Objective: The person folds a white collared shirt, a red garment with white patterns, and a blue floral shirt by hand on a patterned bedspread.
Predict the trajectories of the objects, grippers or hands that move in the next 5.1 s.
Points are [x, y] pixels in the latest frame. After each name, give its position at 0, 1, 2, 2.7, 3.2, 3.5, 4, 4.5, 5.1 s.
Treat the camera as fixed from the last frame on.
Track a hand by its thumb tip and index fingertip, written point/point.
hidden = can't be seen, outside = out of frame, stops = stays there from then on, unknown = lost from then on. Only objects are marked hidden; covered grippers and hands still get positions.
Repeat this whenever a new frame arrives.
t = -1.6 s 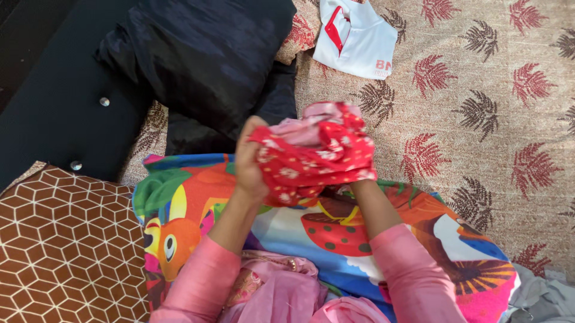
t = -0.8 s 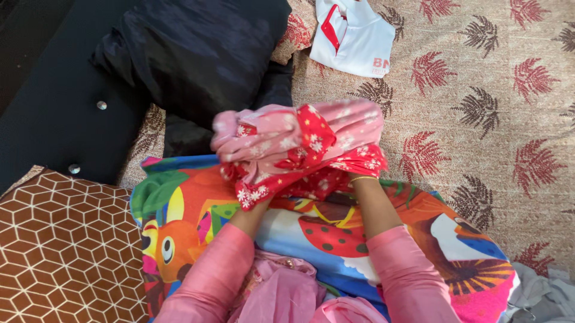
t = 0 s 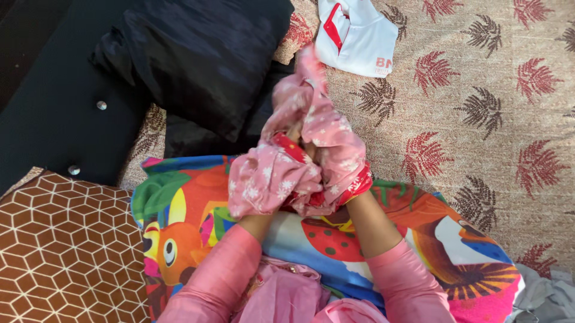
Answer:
red garment with white flowers: [304, 157] [322, 186] [307, 176] [306, 139] [296, 145] [294, 147] [296, 148] [307, 144] [310, 145]
left hand: [304, 162]/[299, 147] [308, 206]/[334, 197] [274, 178]/[278, 165] [244, 141]/[249, 125] [276, 152]/[292, 155] [308, 155]/[314, 142] [273, 162]/[276, 140] [219, 132]/[232, 124] [304, 150]/[302, 128]
right hand: [330, 129]/[321, 121] [328, 141]/[320, 126] [324, 137]/[320, 131] [403, 117]/[387, 113] [373, 125]/[376, 118] [320, 151]/[324, 147] [344, 138]/[337, 124] [426, 106]/[428, 100] [372, 111]/[377, 107]

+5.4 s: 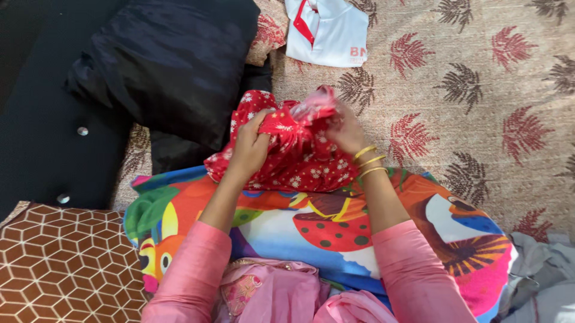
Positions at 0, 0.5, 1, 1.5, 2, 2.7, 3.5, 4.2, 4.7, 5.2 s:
red garment with white flowers: [287, 144] [310, 132] [454, 92] [334, 109] [335, 115] [339, 116] [342, 119] [371, 56] [363, 118] [363, 108]
left hand: [267, 126]/[274, 110] [309, 156]/[318, 134] [372, 164]/[379, 165] [244, 144]/[252, 142] [282, 171]/[279, 167] [238, 150]/[222, 144] [263, 177]/[267, 165] [274, 86]/[281, 63] [268, 186]/[272, 175] [270, 113]/[264, 106]
right hand: [332, 123]/[340, 95] [438, 95]/[417, 79] [466, 24]/[479, 12] [299, 128]/[288, 116] [407, 158]/[416, 153] [439, 124]/[447, 113] [451, 197]/[445, 191] [545, 99]/[531, 110] [486, 180]/[486, 178] [471, 126]/[474, 124]

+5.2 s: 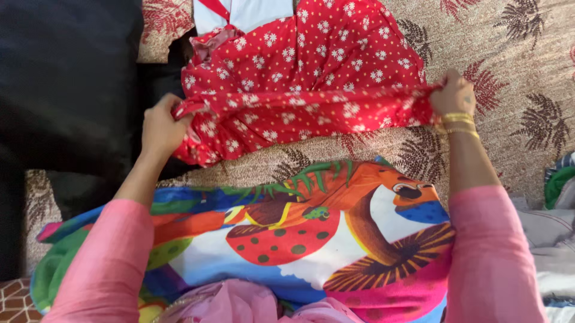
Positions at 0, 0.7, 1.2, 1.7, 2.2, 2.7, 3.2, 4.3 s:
red garment with white flowers: [310, 90] [304, 83] [322, 110] [324, 124] [307, 95] [328, 137] [328, 129] [324, 117]
left hand: [194, 117]/[185, 108] [225, 144]/[233, 122] [241, 149]/[238, 137] [195, 78]/[189, 73] [137, 32]/[134, 35] [177, 154]/[163, 160] [237, 145]/[220, 112] [220, 134]/[215, 100]
right hand: [437, 89]/[441, 87] [418, 107]/[428, 86] [449, 125]/[474, 101] [356, 22]/[359, 17] outside [455, 113]/[453, 114] [396, 65]/[377, 49] [413, 98]/[449, 88]

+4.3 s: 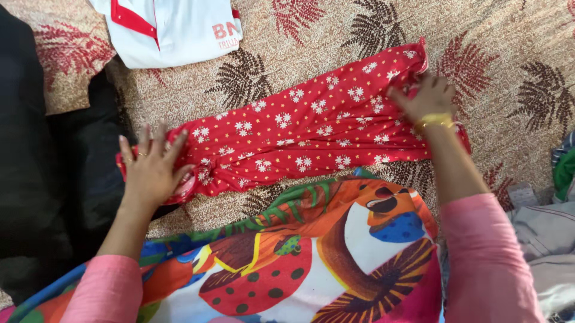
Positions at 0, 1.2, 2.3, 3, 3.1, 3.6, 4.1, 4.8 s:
red garment with white flowers: [301, 130] [313, 122] [320, 127] [352, 104] [342, 100] [299, 114] [266, 131] [273, 128]
left hand: [191, 165]/[179, 130] [202, 160]/[202, 133] [229, 160]/[225, 131] [251, 163]/[248, 137] [249, 162]/[245, 136] [248, 164]/[245, 138] stops
right hand: [393, 96]/[430, 81] [379, 65]/[401, 53] [392, 101]/[407, 86] [338, 88]/[346, 82] [376, 74]/[391, 62] [292, 124]/[300, 89] [267, 143]/[267, 104] [306, 116]/[311, 113]

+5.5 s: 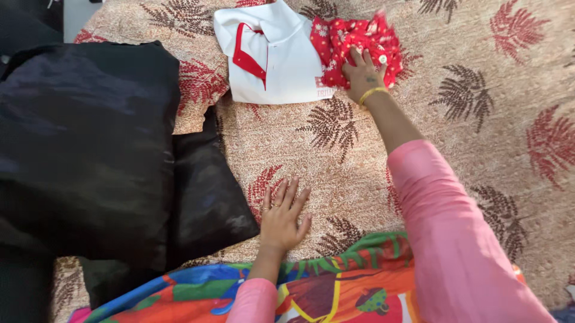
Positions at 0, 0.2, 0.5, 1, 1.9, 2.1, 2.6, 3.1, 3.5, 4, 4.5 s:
red garment with white flowers: [357, 51] [360, 49] [375, 53] stops
pale grey jeans: hidden hidden hidden outside outside [548, 182] [515, 216] [497, 209] stops
bunch of grey, black, pink and green clothes: hidden hidden hidden outside outside outside outside outside outside [571, 181] [570, 191]
left hand: [309, 214]/[307, 187] [310, 213]/[310, 186] [310, 213]/[308, 184] [309, 212]/[303, 184] outside outside outside outside outside outside outside
right hand: [354, 83]/[346, 73] [347, 92]/[350, 71] [354, 158]/[342, 138] outside outside [562, 214]/outside outside outside outside [562, 68]/[533, 62] outside

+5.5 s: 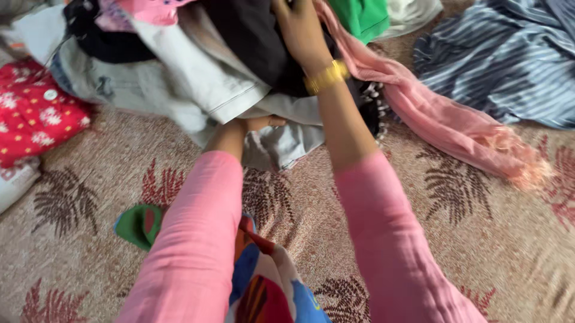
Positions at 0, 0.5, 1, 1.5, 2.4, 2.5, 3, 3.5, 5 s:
pale grey jeans: [171, 99] [127, 27] [127, 27] [127, 27] [127, 27] [127, 27] [127, 27] [127, 27] hidden
bunch of grey, black, pink and green clothes: [225, 45] outside stops
peach fringed scarf: [431, 112] [349, 133] [371, 197] stops
blue striped garment: [503, 63] [487, 71] outside stops
blue floral shirt: hidden hidden hidden hidden [360, 224] [322, 215] [53, 256] [61, 233] [90, 192]
left hand: [283, 121]/[287, 113] [333, 196]/[315, 166] [369, 279]/[413, 248] [378, 318]/[409, 259] [168, 217]/[170, 171] [103, 233]/[115, 185] outside outside/[36, 307] [187, 64]/[157, 23]
right hand: [268, 23]/[275, 0] [361, 83]/[403, 61] [560, 211]/[573, 208] unknown

